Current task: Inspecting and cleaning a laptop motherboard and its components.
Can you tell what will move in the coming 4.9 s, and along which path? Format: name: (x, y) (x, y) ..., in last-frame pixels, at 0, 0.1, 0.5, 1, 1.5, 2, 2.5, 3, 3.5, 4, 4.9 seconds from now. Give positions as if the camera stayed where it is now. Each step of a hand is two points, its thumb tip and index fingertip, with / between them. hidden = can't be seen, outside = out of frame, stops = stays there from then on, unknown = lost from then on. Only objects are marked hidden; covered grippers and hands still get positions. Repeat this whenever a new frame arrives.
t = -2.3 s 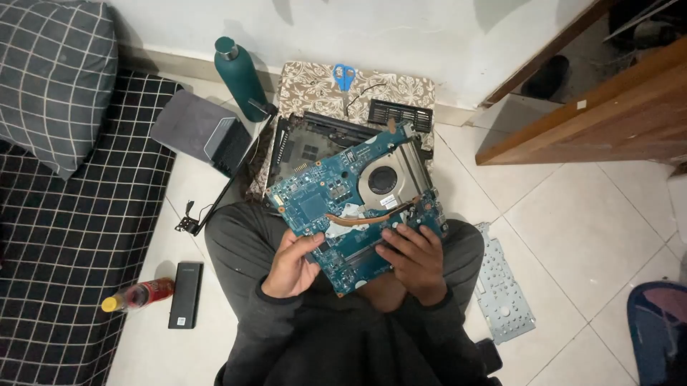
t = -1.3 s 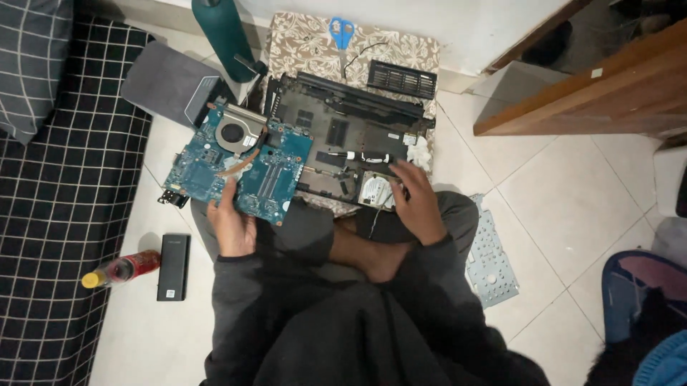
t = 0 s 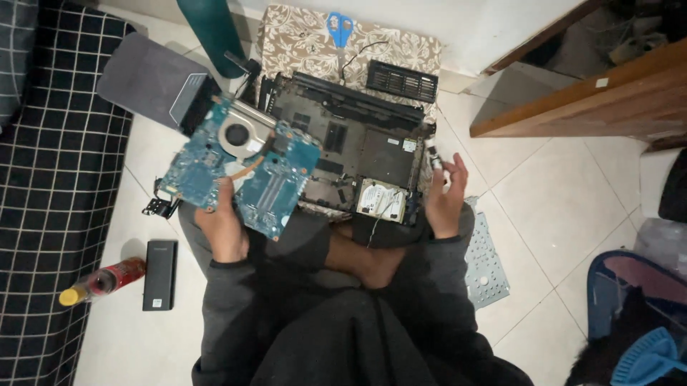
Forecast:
blue laptop motherboard with fan: (243, 165) (255, 174) (271, 181) (278, 179) stops
black and white screwdriver: (435, 161) (427, 170) (407, 165) (455, 160) (392, 171) stops
crumpled white tissue: hidden hidden hidden hidden hidden hidden (432, 176) (448, 175) (454, 194) (441, 199) (403, 214)
small wireless card with white label: (409, 145) (409, 145) (409, 145) (409, 145) (409, 145) (409, 145) (410, 142) (412, 166) (416, 197) hidden hidden
left hand: (223, 181)/(218, 190) (233, 181)/(233, 196) (240, 201)/(239, 211) (251, 199)/(249, 205) (234, 211)/(233, 207) (341, 193)/(345, 186) (415, 148)/(413, 135) (416, 147)/(417, 141) (410, 203)/(413, 195) (426, 197)/(430, 188) (387, 214)/(389, 195)
right hand: (442, 167)/(443, 163) (431, 171)/(432, 165) (417, 174)/(419, 164) (462, 171)/(465, 163) (413, 181)/(417, 169) (421, 185)/(435, 171) (425, 176)/(429, 173) (441, 176)/(451, 161) (467, 190)/(456, 184) (433, 198)/(447, 194) (398, 211)/(399, 205)

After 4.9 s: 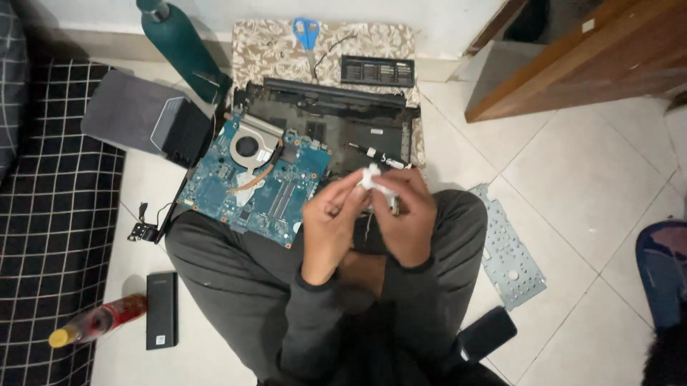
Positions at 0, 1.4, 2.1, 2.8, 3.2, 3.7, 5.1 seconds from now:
crumpled white tissue: (376, 182) (371, 205) (386, 202) (381, 212) (386, 224) (372, 227) (397, 227)
small wireless card with white label: hidden hidden (369, 209) (361, 219) (364, 227) (360, 221) (353, 228)
left hand: (363, 189)/(362, 168) (358, 201)/(355, 193) (366, 210)/(364, 200) (364, 226)/(357, 204) (364, 227)/(364, 213) (357, 218)/(358, 204) (357, 238)/(350, 208)
right hand: (376, 186)/(374, 177) (367, 203)/(364, 196) (384, 199)/(375, 193) (382, 223)/(380, 200) (377, 224)/(376, 217) (375, 226)/(370, 212) (386, 224)/(384, 221)

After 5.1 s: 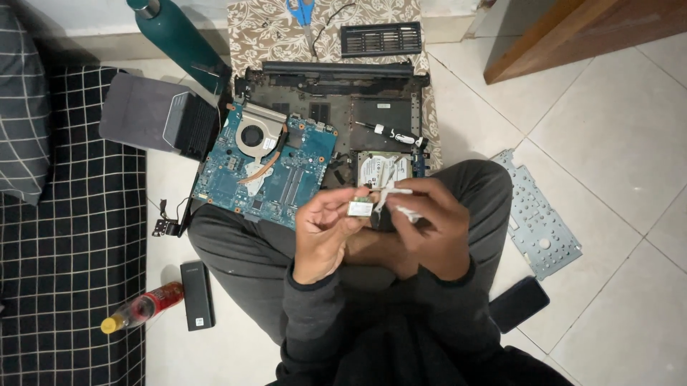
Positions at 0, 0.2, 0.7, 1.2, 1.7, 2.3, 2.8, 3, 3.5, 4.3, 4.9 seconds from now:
crumpled white tissue: (399, 204) (414, 203) (409, 213) (406, 214) (402, 210) (371, 178) (374, 196) (378, 198) (399, 173) (404, 184) (405, 188)
small wireless card with white label: (360, 207) (356, 210) (355, 213) (356, 213) (357, 211) (356, 189) (358, 190) (359, 191) (361, 193) (357, 199) (356, 193)
left hand: (361, 218)/(353, 187) (355, 221)/(348, 195) (353, 225)/(344, 201) (353, 227)/(346, 201) (354, 223)/(347, 197) (358, 195)/(347, 169) (371, 203)/(360, 180) (376, 204)/(366, 180) (354, 198)/(354, 177) (347, 202)/(344, 187) (351, 196)/(347, 180)
right hand: (389, 202)/(385, 198) (402, 201)/(407, 185) (393, 207)/(394, 201) (396, 210)/(395, 205) (394, 203)/(394, 205) (373, 201)/(371, 174) (376, 206)/(365, 195) (379, 207)/(369, 190) (406, 185)/(412, 159) (415, 195)/(410, 181) (394, 195)/(411, 182)

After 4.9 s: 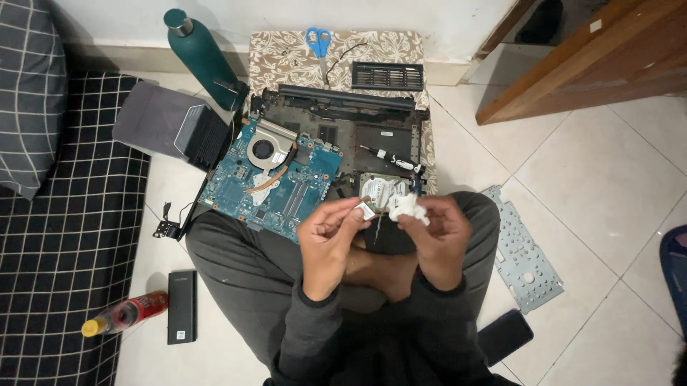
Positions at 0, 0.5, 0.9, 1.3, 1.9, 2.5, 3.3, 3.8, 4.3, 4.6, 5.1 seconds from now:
crumpled white tissue: (409, 210) (383, 215) (390, 232) hidden hidden (462, 288) (378, 208) (386, 207) (400, 217) (402, 217) (392, 236)
small wireless card with white label: (365, 210) (371, 208) (364, 210) (302, 189) (295, 195) (324, 198) (352, 208) (372, 216) (375, 220) (377, 220) (373, 231)
left hand: (361, 212)/(358, 198) (372, 218)/(366, 208) (359, 211)/(356, 202) (290, 194)/(288, 198) (281, 201)/(282, 198) (324, 197)/(314, 191) (362, 215)/(359, 198) (369, 221)/(360, 202) (369, 223)/(369, 208) (383, 238)/(372, 206) (371, 238)/(369, 215)
right hand: (398, 216)/(415, 205) (377, 220)/(382, 213) (382, 232)/(378, 212) (506, 301)/(504, 281) (491, 349)/(497, 335) (448, 280)/(461, 268) (368, 215)/(368, 203) (384, 209)/(384, 199) (382, 217)/(386, 212) (384, 215)/(390, 215) (379, 237)/(386, 231)

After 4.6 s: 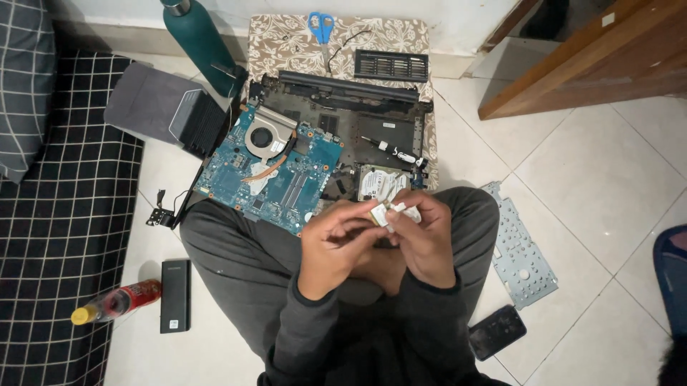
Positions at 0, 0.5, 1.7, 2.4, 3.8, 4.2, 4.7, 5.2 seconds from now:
crumpled white tissue: (406, 212) (394, 231) (383, 224) (395, 244) (405, 209) (398, 215) (378, 217) (400, 213)
small wireless card with white label: (380, 214) (376, 225) (371, 230) (374, 236) (380, 220) (364, 209) (364, 216) (368, 213)
left hand: (386, 233)/(376, 200) (375, 233)/(373, 209) (378, 240)/(374, 219) (376, 251)/(371, 228) (372, 221)/(378, 213) (355, 215)/(356, 203) (366, 218)/(364, 211) (366, 217)/(361, 198)
right hand: (387, 210)/(393, 209) (381, 232)/(388, 226) (382, 225)/(380, 215) (388, 228)/(385, 231) (428, 202)/(426, 202) (384, 228)/(397, 214) (372, 223)/(365, 206) (392, 214)/(410, 185)

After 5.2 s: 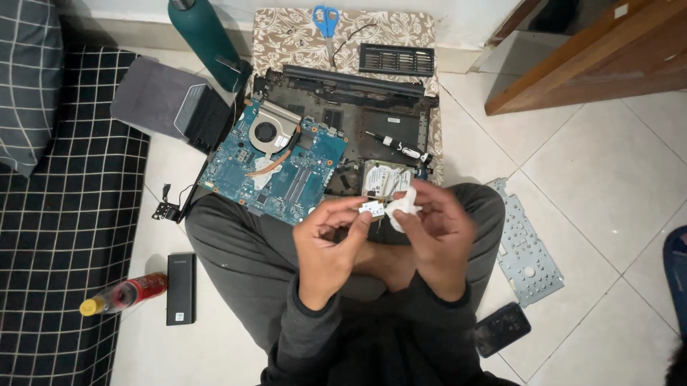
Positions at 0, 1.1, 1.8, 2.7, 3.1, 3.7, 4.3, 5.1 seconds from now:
crumpled white tissue: (404, 209) (388, 198) (395, 210) (400, 228) (406, 222) (390, 221) (392, 229) (399, 231)
small wireless card with white label: (371, 209) (375, 203) (376, 207) (380, 215) (372, 218) (382, 224) stops
left hand: (369, 213)/(364, 194) (382, 216)/(375, 212) (370, 213)/(370, 198) (381, 232)/(371, 197) (373, 232)/(358, 197) (390, 237)/(384, 204) (386, 239)/(382, 215) (387, 238)/(384, 212)
right hand: (396, 210)/(414, 181) (383, 205)/(389, 193) (390, 206)/(401, 200) (381, 225)/(386, 220) (402, 223)/(409, 216) (388, 229)/(391, 220) (386, 235)/(390, 221) (392, 234)/(398, 221)

